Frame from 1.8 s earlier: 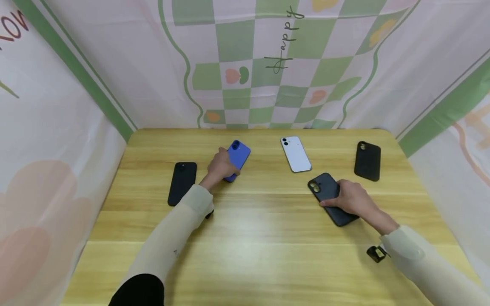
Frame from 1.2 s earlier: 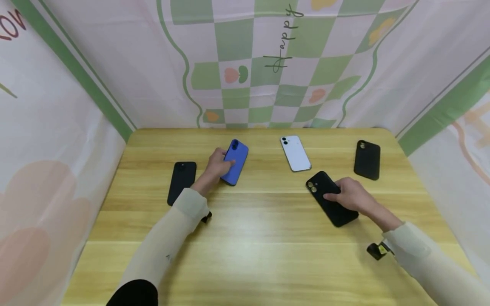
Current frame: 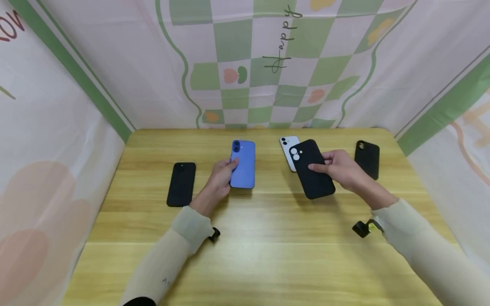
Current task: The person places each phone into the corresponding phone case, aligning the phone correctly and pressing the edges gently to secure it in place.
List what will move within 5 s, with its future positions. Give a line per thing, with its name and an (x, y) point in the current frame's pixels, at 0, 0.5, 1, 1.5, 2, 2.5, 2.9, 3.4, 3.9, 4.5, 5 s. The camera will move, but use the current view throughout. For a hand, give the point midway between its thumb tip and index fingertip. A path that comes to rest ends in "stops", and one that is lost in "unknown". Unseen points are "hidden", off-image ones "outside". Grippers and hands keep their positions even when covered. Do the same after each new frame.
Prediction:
blue phone: (243, 164) (251, 166) (254, 168) (259, 187) (260, 189) (260, 190) hidden hidden hidden hidden hidden
black phone case: (312, 169) (291, 155) (273, 153) (264, 156) (260, 158) (259, 162) (258, 164) (258, 165) (257, 165) (261, 168) (262, 169)
left hand: (248, 157) (256, 159) (261, 158) (265, 158) (262, 155) (263, 157) (262, 157) (263, 158) (263, 158) (269, 161) (271, 162)
right hand: (321, 170) (299, 150) (281, 148) (273, 151) (270, 154) (267, 159) (268, 161) (274, 163) (281, 151) (278, 146) (280, 147)

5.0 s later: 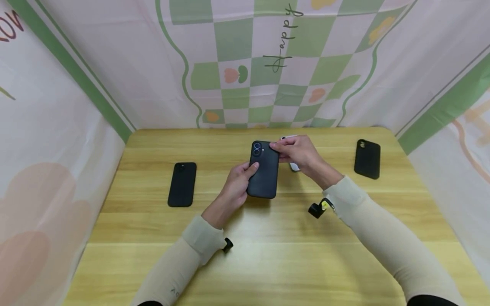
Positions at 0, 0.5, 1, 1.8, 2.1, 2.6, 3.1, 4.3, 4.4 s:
left hand: (271, 162) (271, 162) (270, 163) (267, 159) (266, 158) (263, 155) stops
right hand: (281, 146) (280, 147) (279, 147) (277, 154) (277, 154) (275, 159) (273, 166) (276, 173) (277, 174)

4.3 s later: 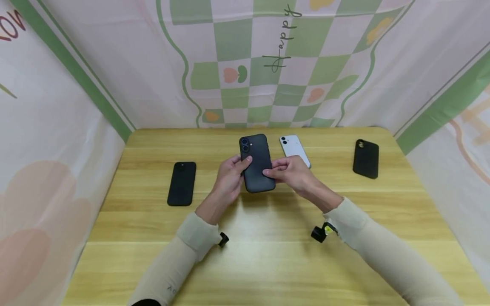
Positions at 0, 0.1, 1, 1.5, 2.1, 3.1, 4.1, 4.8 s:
black phone case: (257, 163) (257, 165) (263, 178) (261, 173) (258, 167) (260, 169) (267, 178) (266, 174)
left hand: (261, 154) (260, 152) (262, 158) (256, 152) (251, 148) (251, 152) (265, 166) (265, 164)
right hand: (275, 172) (276, 173) (284, 182) (284, 174) (288, 168) (290, 168) (296, 170) (295, 165)

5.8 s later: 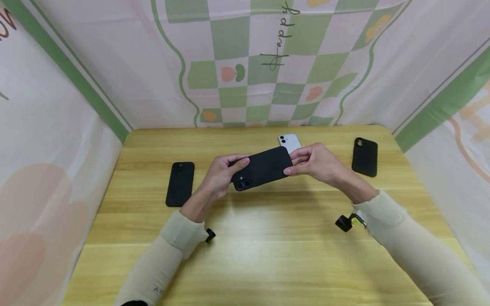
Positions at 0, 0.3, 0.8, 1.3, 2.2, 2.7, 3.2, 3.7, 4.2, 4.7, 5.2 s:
black phone case: (262, 168) (262, 169) (262, 170) (261, 167) (256, 153) (256, 162) (249, 171) (237, 178) (232, 183) stops
left hand: (260, 158) (259, 159) (259, 160) (257, 155) (257, 151) (258, 157) (252, 159) (241, 162) (239, 169) stops
right hand: (295, 167) (295, 168) (295, 169) (296, 167) (290, 163) (283, 170) (270, 180) (256, 188) (250, 193) stops

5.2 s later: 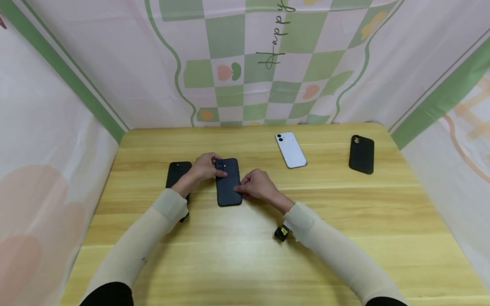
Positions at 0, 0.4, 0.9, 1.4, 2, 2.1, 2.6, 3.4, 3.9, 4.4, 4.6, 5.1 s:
white phone: (291, 150) (291, 150) (291, 150) (291, 150) (291, 150) (291, 150) (288, 148) (281, 148) (281, 150) (281, 150) (281, 151) (278, 155)
left hand: (235, 167) (234, 168) (233, 168) (253, 153) (293, 140) (298, 140) (318, 153) (305, 161) (300, 147) (294, 147) (292, 147) (288, 153)
right hand: (247, 191) (247, 191) (249, 191) (305, 156) (373, 151) (373, 150) (370, 150) (371, 150) (370, 150) stops

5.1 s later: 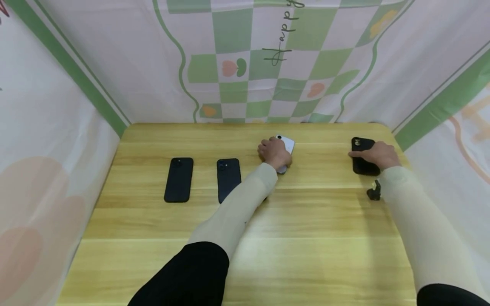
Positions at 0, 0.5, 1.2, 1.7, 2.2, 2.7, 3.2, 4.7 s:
white phone: (283, 154) (276, 153) (271, 151) (271, 151) (269, 159) (268, 175) (268, 179) (264, 186)
black phone case: (365, 156) (363, 155) (349, 151) (312, 137) (288, 138) (273, 143) (267, 147) (263, 156)
left hand: (291, 152) (285, 150) (282, 146) (280, 144) (278, 146) (272, 144) (272, 143) (270, 151)
right hand: (374, 155) (374, 155) (365, 147) (324, 133) (300, 133) (288, 139) (281, 142) (280, 137)

